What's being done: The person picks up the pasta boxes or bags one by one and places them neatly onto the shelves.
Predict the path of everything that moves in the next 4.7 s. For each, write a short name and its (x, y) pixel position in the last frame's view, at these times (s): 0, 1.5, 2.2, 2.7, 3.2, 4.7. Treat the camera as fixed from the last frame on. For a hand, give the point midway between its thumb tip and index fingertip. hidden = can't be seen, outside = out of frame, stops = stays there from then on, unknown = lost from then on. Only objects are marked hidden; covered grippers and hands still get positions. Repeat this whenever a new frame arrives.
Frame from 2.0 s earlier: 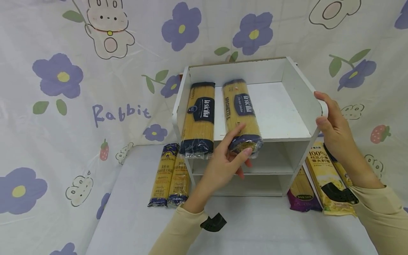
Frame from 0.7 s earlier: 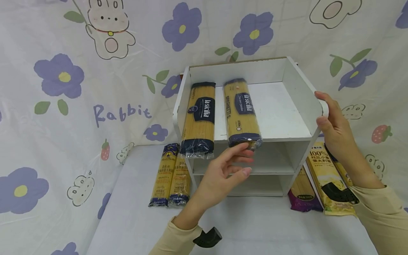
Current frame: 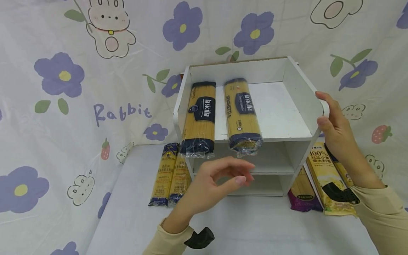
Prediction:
left hand: (247, 168) (183, 160) (177, 155) stops

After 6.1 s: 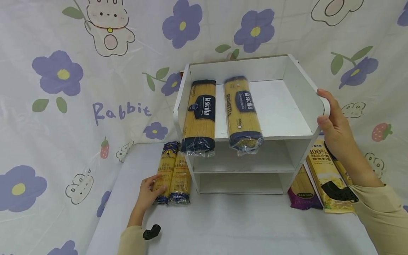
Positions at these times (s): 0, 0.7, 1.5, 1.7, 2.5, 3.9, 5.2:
left hand: (171, 175) (169, 177) (170, 175) (170, 176) (169, 158) (183, 115) (184, 115)
right hand: (311, 105) (310, 105) (311, 105) (310, 105) (310, 105) (305, 157) (294, 172)

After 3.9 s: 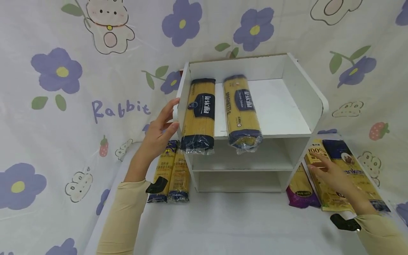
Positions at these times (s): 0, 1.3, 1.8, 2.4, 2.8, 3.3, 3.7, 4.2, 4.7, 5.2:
yellow 100% durum wheat pasta bag: (324, 174) (324, 174) (325, 173) (324, 172) (324, 172) (347, 136) (371, 108) (321, 123) (296, 140) (296, 146)
right hand: (303, 155) (292, 171) (315, 176) (313, 171) (312, 168) (335, 151) (348, 139) (307, 157) (286, 168) (291, 164)

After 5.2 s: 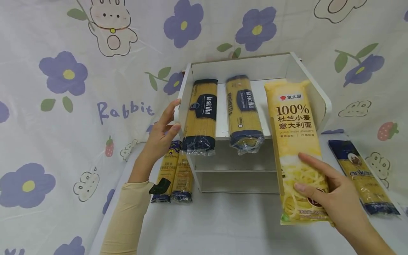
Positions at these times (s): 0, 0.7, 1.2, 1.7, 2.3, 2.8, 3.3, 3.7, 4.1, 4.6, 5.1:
yellow 100% durum wheat pasta bag: (298, 147) (299, 141) (292, 138) (288, 122) (285, 114) stops
left hand: (184, 114) (184, 114) (184, 114) (184, 114) (184, 114) (184, 114) (184, 114) (184, 114) (179, 126) (167, 153) (163, 167)
right hand: (294, 165) (313, 167) (299, 164) (301, 146) (299, 136) (310, 137) (337, 139) (337, 145) (329, 144) (324, 114) (317, 106)

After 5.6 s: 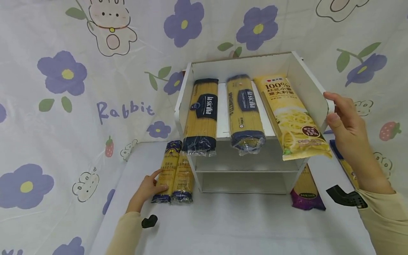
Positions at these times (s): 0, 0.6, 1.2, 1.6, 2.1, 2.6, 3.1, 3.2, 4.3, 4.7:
Molli spaghetti pack with ornate blue ends: (167, 171) (167, 171) (165, 174) (165, 175) (166, 173) (163, 160) (157, 140) (154, 134) (208, 153) (228, 172)
left hand: (172, 173) (175, 171) (174, 174) (174, 174) (174, 175) (170, 168) (168, 160) (167, 156) (190, 174) (200, 178)

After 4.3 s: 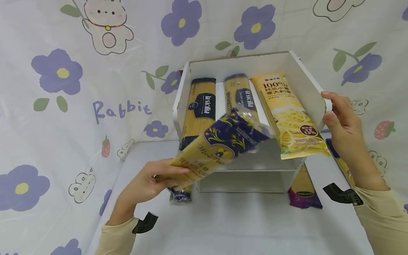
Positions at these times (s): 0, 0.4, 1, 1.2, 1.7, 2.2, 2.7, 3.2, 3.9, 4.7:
Molli spaghetti pack with ornate blue ends: (209, 153) (228, 173) (230, 184) (228, 181) (226, 180) (218, 171) (208, 169) (208, 168) (207, 167) (207, 162)
left hand: (189, 174) (198, 178) (202, 183) (205, 183) (211, 186) (212, 180) (211, 178) (210, 175) (209, 187) (208, 188)

